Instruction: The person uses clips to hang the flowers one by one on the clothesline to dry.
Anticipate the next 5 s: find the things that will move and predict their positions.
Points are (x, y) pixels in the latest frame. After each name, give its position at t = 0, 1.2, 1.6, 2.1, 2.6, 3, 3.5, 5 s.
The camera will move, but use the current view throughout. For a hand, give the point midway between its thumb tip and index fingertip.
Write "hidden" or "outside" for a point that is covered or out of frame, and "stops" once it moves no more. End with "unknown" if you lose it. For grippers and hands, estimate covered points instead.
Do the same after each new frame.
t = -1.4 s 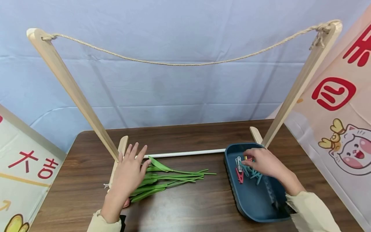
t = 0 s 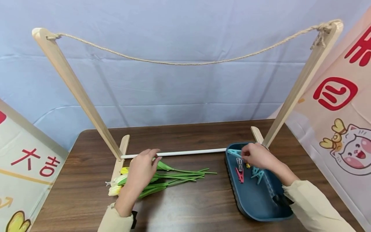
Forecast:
light blue clip: (234, 153) (195, 154) (193, 150) (208, 149) (211, 151) (220, 148) (225, 146) (162, 91)
white tulip: hidden (140, 177) (140, 177) (144, 178) (145, 176) (144, 174) (142, 141) (136, 115)
left hand: (166, 154) (193, 157) (187, 153) (162, 172) (161, 173) (158, 168) (148, 142) (141, 114)
right hand: (246, 159) (207, 152) (207, 150) (219, 149) (222, 151) (230, 148) (235, 145) (173, 90)

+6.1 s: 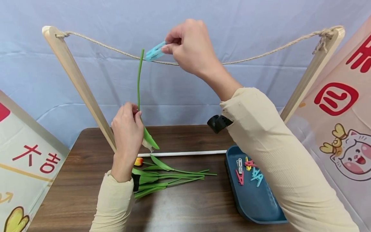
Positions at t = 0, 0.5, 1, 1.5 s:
light blue clip: (155, 52) (153, 52) (150, 61) (153, 65)
right hand: (168, 48) (170, 47) (164, 55) (170, 65)

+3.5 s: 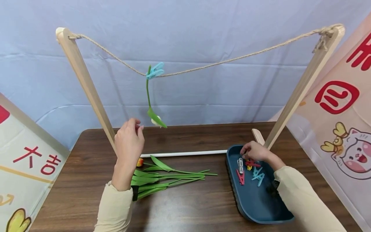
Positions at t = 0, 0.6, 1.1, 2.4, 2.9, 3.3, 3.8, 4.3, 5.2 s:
grey clip: (241, 165) (241, 166) (242, 160) (197, 150) (196, 149) (206, 150) (219, 150) (231, 144) (221, 133)
orange-red tulip: (172, 169) (172, 169) (172, 169) (172, 169) (172, 169) (172, 169) (172, 169) (173, 157) (167, 117)
left hand: (145, 125) (146, 129) (148, 132) (197, 156) (195, 155) (189, 160) (183, 165) (178, 156) (172, 120)
right hand: (246, 155) (246, 161) (252, 159) (211, 151) (206, 144) (216, 147) (228, 149) (240, 143) (230, 132)

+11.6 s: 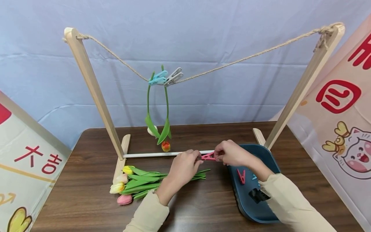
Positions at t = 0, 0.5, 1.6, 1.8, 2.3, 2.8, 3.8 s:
red clip: (209, 157) (201, 156) (217, 153) (220, 154) (222, 155) (224, 155) (228, 149)
pale blue tulip: (158, 180) hidden (160, 181) (160, 181) (160, 181) (163, 179) (176, 138)
left hand: (205, 159) (199, 157) (167, 180) (168, 180) (167, 180) (166, 177) (181, 139)
right hand: (221, 159) (211, 154) (228, 153) (231, 153) (232, 154) (235, 154) (240, 148)

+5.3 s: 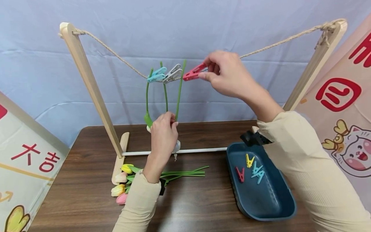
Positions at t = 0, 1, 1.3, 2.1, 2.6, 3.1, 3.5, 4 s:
red clip: (194, 73) (186, 77) (185, 76) (190, 76) stops
left hand: (181, 120) (181, 125) (184, 123) (182, 123) (181, 126) (179, 128) (178, 131) (177, 135)
right hand: (206, 73) (197, 72) (198, 72) (220, 100) (239, 123) (248, 155) (250, 165) (250, 170)

